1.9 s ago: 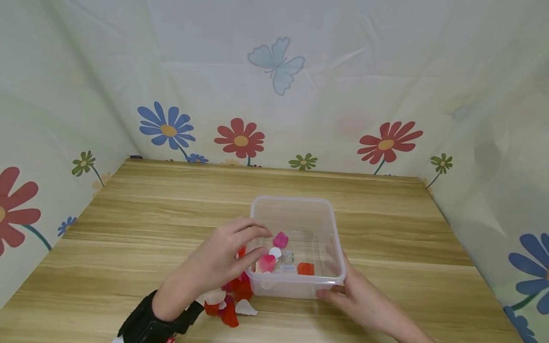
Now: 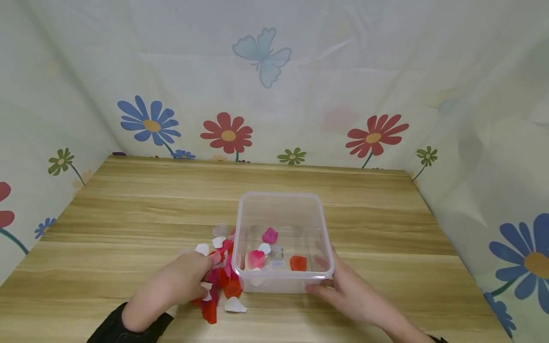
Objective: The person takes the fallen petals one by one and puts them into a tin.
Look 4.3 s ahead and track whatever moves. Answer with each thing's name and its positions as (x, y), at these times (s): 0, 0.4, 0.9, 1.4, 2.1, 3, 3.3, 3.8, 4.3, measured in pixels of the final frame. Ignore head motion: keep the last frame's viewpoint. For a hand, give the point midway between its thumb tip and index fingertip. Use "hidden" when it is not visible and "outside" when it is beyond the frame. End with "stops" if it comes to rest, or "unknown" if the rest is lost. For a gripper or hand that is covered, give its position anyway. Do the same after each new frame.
pale peach petal: (206, 287) (204, 276) (207, 265) (209, 261) (217, 245) (240, 240) (249, 238) (262, 279) (262, 279)
left hand: (215, 284) (214, 277) (217, 269) (218, 264) (228, 248) (249, 228) (263, 236) (248, 219) (251, 222)

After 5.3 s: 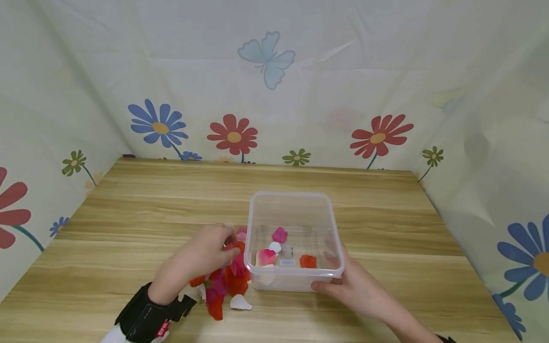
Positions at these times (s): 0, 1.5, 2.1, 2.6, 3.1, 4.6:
bright pink petal: hidden hidden (234, 241) (241, 226) (259, 234) (268, 280)
left hand: (245, 246) (241, 253) (237, 238) (244, 223) (260, 231) (232, 271)

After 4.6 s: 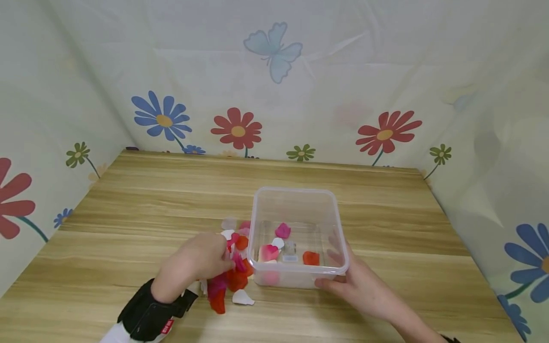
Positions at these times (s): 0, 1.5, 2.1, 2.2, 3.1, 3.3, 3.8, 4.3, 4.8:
red petal: hidden (247, 216) (269, 237) (269, 241) (285, 234) stops
left hand: (234, 267) (249, 220) (269, 236) (269, 236) (244, 231) (242, 241) (240, 252) (239, 249) (237, 242)

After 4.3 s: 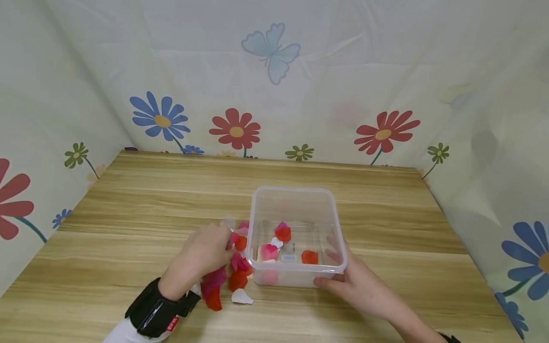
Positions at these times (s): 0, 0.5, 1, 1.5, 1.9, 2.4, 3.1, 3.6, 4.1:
translucent pale pink petal: hidden (238, 242) (236, 221) (249, 216) (264, 228) (288, 259) stops
left hand: (237, 249) (236, 242) (237, 225) (252, 223) (262, 235) (252, 230) (228, 250) (227, 253) (226, 248)

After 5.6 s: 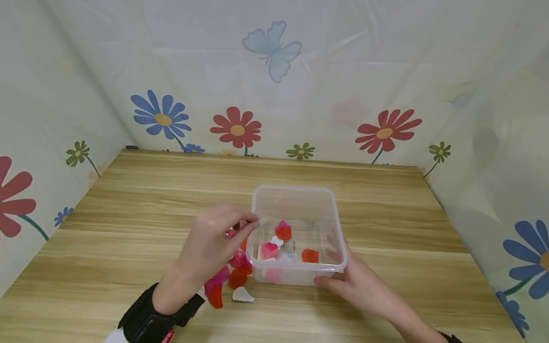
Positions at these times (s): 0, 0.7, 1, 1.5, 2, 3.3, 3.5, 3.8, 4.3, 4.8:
translucent whitish petal: (262, 221) (268, 233) stops
translucent whitish petal: hidden hidden hidden hidden hidden (238, 207) (247, 210) (261, 219) (271, 248) (277, 232)
left hand: (263, 223) (255, 218) (246, 218) (231, 248) (226, 257) (242, 212) (249, 215) (261, 224) (268, 229) (246, 224)

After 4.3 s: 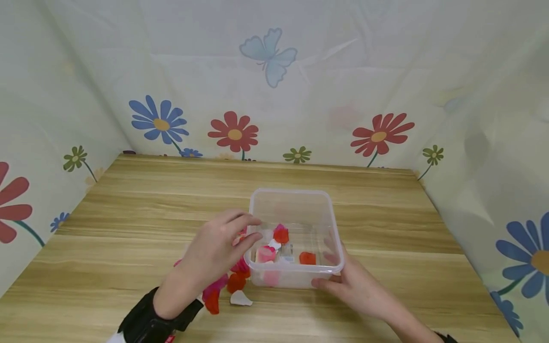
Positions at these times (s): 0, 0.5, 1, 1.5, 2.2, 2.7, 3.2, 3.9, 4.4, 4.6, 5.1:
translucent whitish petal: (269, 251) (274, 235) stops
deep red petal: (222, 253) (222, 253) (223, 252) (224, 251) (224, 241) (231, 224) (248, 213) (257, 253) (263, 276) stops
left hand: (265, 231) (243, 226) (230, 251) (229, 253) (225, 241) (232, 225) (247, 218) (265, 237) (246, 229) (233, 239) (227, 262)

